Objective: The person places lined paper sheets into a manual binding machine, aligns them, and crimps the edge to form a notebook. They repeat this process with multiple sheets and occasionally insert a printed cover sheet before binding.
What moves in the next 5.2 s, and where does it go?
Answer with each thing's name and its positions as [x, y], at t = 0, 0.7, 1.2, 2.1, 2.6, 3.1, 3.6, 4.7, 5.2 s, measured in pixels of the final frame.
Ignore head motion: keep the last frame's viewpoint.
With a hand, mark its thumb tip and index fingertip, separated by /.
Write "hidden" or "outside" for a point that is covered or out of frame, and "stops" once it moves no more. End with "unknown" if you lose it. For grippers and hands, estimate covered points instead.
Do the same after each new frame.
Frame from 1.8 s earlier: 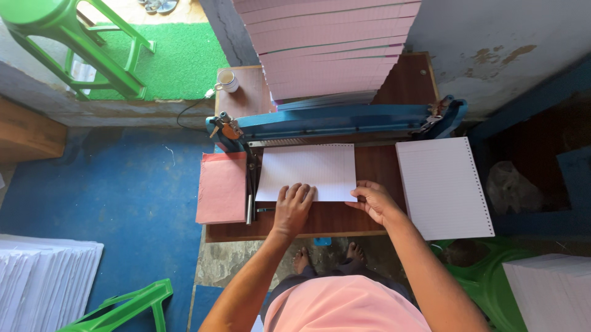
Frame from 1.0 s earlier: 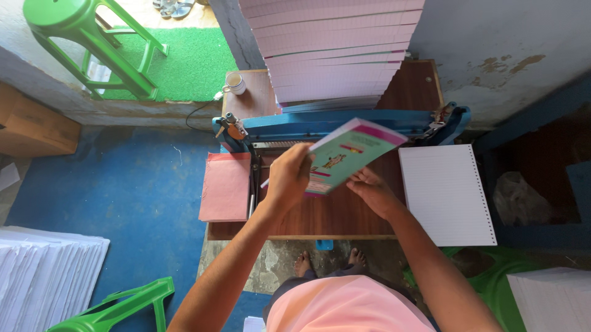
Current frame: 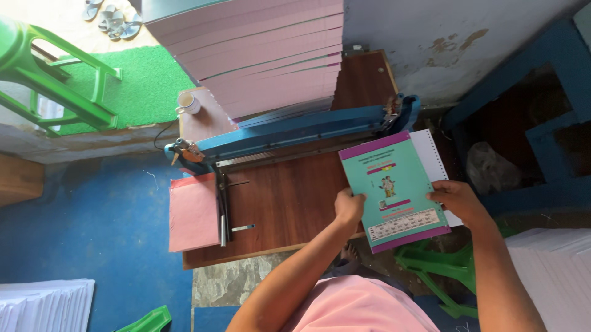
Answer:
lined sheets with teal printed back cover: [392, 191] [415, 184] [414, 183] [416, 183] [406, 190] stops
lined sheets with teal illustrated front cover: [185, 7] [185, 7] [185, 7] [185, 7] [185, 7] [185, 7] outside outside outside
left hand: [363, 194]/[362, 193] [385, 184]/[376, 176] [388, 184]/[372, 170] [387, 179]/[383, 179] [292, 105]/[284, 91] [181, 48]/[148, 15] [175, 41]/[131, 4] unknown
right hand: [428, 195]/[428, 189] [447, 190]/[452, 178] [448, 190]/[451, 178] [444, 158]/[458, 163] [399, 60]/[403, 46] outside outside outside [301, 1]/outside

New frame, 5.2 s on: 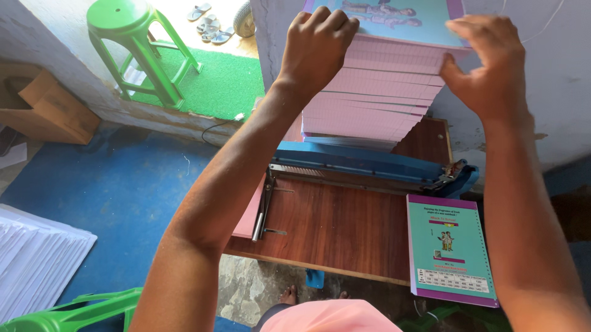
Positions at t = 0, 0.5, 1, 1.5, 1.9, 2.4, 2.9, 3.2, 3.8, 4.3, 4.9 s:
lined sheets with teal illustrated front cover: [388, 18] [381, 63] [375, 165] [339, 207] [338, 207] [339, 205] [341, 204] [339, 205] [338, 209] [336, 214] [331, 208]
left hand: [339, 31]/[350, 22] [308, 83]/[314, 72] [294, 149]/[299, 148] [298, 200]/[298, 191] [298, 200]/[298, 191] [295, 196]/[298, 195] [295, 194]/[299, 194] [296, 194]/[298, 194] [292, 200]/[296, 196] [281, 228]/[296, 213] [283, 224]/[295, 213]
right hand: [444, 55]/[449, 31] [465, 92]/[454, 87] [438, 175]/[439, 163] [386, 210]/[386, 203] [385, 211]/[386, 199] [386, 209]/[385, 204] [397, 211]/[396, 208] [400, 212]/[396, 206] [400, 212]/[399, 210] [389, 229]/[393, 227] [377, 227]/[380, 224]

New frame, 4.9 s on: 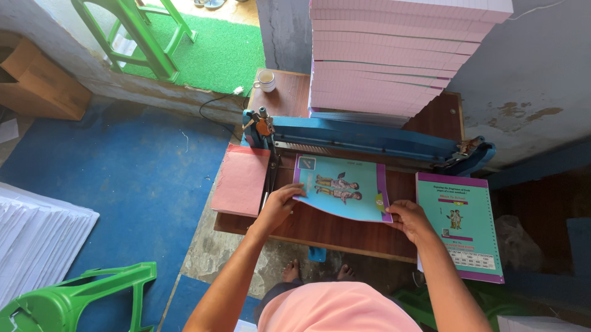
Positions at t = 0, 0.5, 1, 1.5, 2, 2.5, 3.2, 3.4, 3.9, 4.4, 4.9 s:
lined sheets with teal illustrated front cover: [341, 187] [338, 183] [325, 181] stops
left hand: [292, 205]/[304, 193] [287, 199]/[299, 182] [314, 214]/[314, 213] [308, 196]/[308, 198] [307, 197]/[303, 200] [305, 199]/[302, 200] [305, 202]/[303, 200] [305, 203]/[302, 200] [304, 204]/[303, 200] [301, 204]/[302, 202] [299, 199]/[303, 201]
right hand: [387, 207]/[390, 203] [379, 198]/[379, 196] [369, 197]/[368, 195] [366, 196]/[365, 194] [358, 187]/[359, 186] [361, 181]/[359, 182] [365, 181]/[364, 180] [365, 181]/[364, 180] [365, 181]/[364, 179] [363, 181]/[363, 179] [365, 184]/[367, 183]

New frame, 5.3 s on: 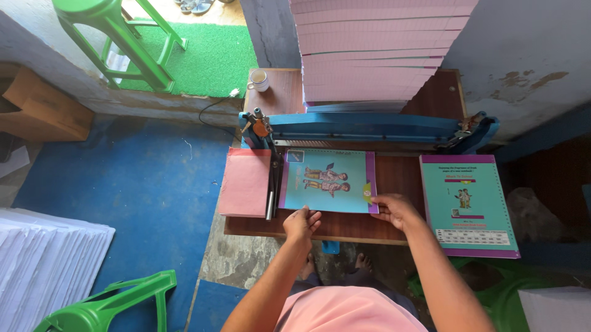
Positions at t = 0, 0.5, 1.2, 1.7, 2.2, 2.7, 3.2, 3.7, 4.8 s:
lined sheets with teal illustrated front cover: [328, 181] [332, 184] [341, 177] [379, 155] [411, 192] [467, 214] [478, 207] [476, 205] [465, 205]
left hand: [305, 206]/[309, 208] [332, 222]/[332, 207] [343, 192]/[350, 182] [354, 152]/[356, 144] [379, 184]/[377, 182] [433, 206]/[427, 205] [441, 197]/[433, 188] [439, 195]/[427, 182] [424, 156]/[418, 149]
right hand: [371, 197]/[369, 197] [376, 199]/[374, 198] [386, 184]/[378, 184] [392, 169]/[387, 164] [446, 191]/[443, 186] [495, 210]/[500, 199] [505, 205]/[512, 197] [505, 201]/[512, 197] [548, 125]/[560, 120]

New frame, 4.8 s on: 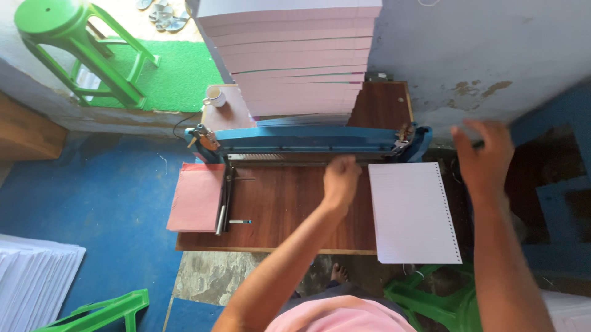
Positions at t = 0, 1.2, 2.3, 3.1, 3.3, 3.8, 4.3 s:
bundle of plain lined sheets: [282, 6] outside outside outside [243, 4] [230, 38] [249, 116]
left hand: [354, 167]/[352, 160] [282, 68]/[289, 60] [275, 5]/[296, 3] [249, 3]/[263, 13] [241, 19]/[256, 31] [237, 57]/[249, 74] [239, 158]/[248, 164]
right hand: [455, 135]/[465, 129] [315, 8]/outside outside [373, 1]/[378, 16] [385, 7]/[382, 26] [356, 51]/[351, 56] [336, 158]/[331, 151]

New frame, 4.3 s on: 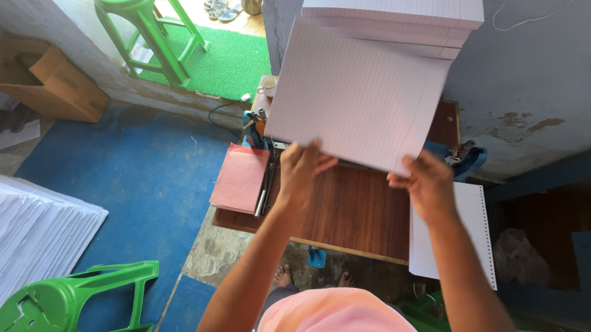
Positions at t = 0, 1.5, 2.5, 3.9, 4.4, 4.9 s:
bundle of plain lined sheets: [356, 100] [326, 182] [317, 180] stops
left hand: [316, 142]/[321, 149] [310, 197]/[314, 200] [299, 194]/[303, 198] [295, 196]/[299, 205] [295, 199]/[299, 204] [312, 223]/[313, 207]
right hand: [408, 158]/[401, 151] [363, 201]/[360, 203] [352, 199]/[358, 193] [354, 196]/[358, 189] [353, 197]/[358, 194] [357, 205]/[359, 203]

